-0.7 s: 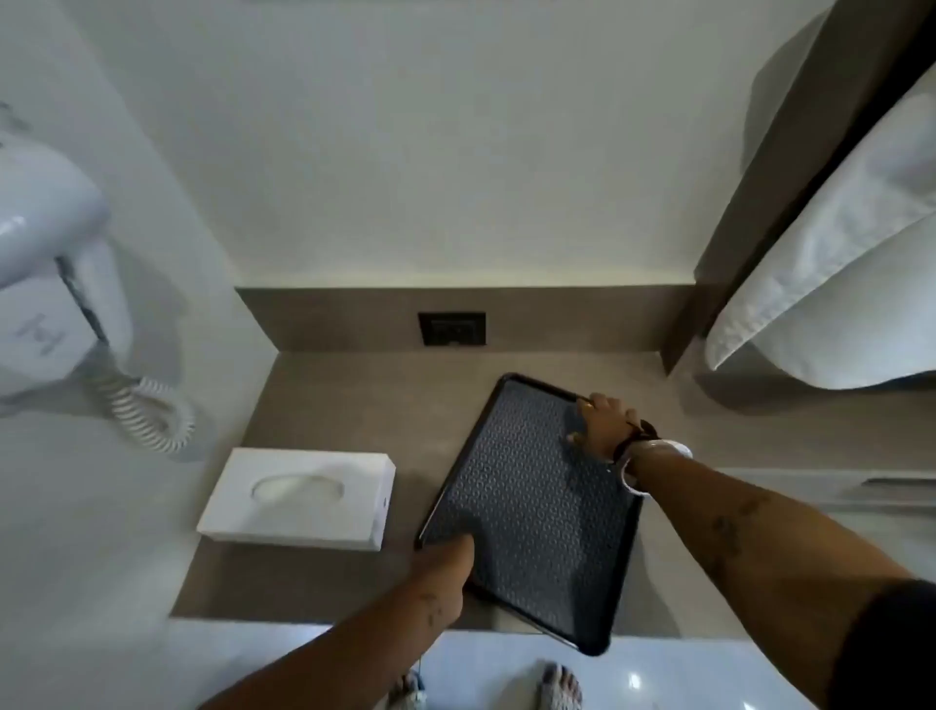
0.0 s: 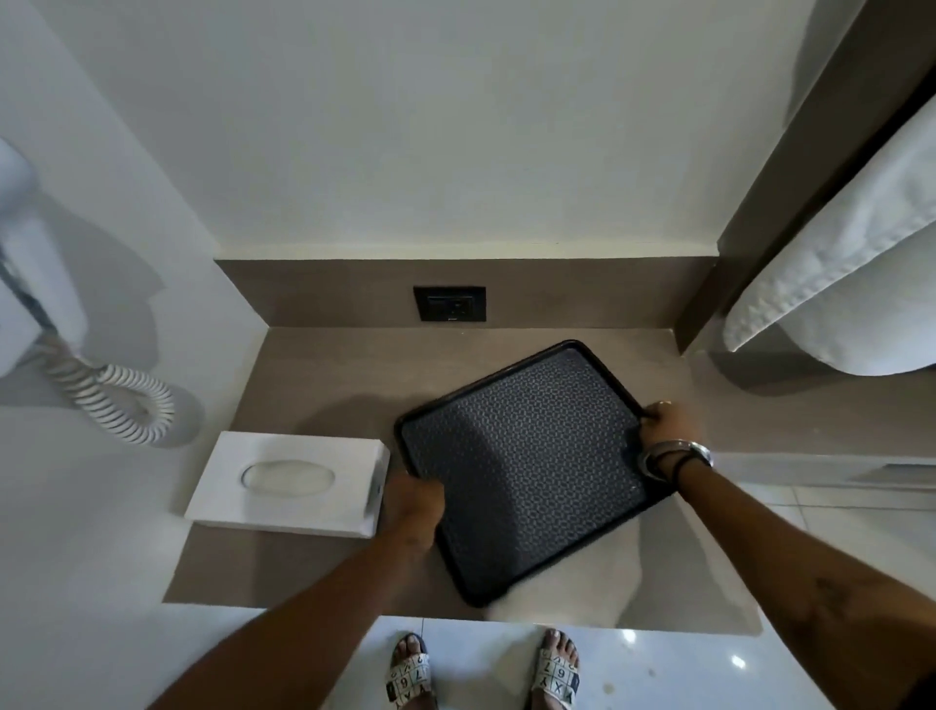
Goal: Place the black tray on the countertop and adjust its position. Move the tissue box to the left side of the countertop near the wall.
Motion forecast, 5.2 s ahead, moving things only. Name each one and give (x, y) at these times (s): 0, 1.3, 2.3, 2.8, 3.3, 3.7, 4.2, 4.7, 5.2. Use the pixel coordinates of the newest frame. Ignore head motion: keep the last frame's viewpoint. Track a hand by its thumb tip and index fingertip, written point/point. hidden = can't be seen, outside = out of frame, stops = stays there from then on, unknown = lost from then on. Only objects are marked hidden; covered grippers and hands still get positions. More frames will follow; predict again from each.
black textured tray: (529, 464) (521, 451) (514, 397) stops
white tissue box: (290, 482) (290, 482) (290, 482) (290, 482) (292, 477) (277, 397) (279, 391) (265, 383) (261, 373)
left hand: (430, 477)/(415, 470) (497, 540)/(469, 488) (482, 482)/(466, 442) (380, 510)/(378, 409) (285, 531)/(312, 427) (317, 408)/(250, 365) (324, 388)/(246, 368) (328, 419)/(282, 374) (317, 405)/(268, 367)
right hand: (647, 423)/(645, 418) (530, 545)/(561, 508) (519, 478)/(546, 445) (430, 568)/(438, 511) (410, 587)/(429, 517) (407, 583)/(427, 514) stops

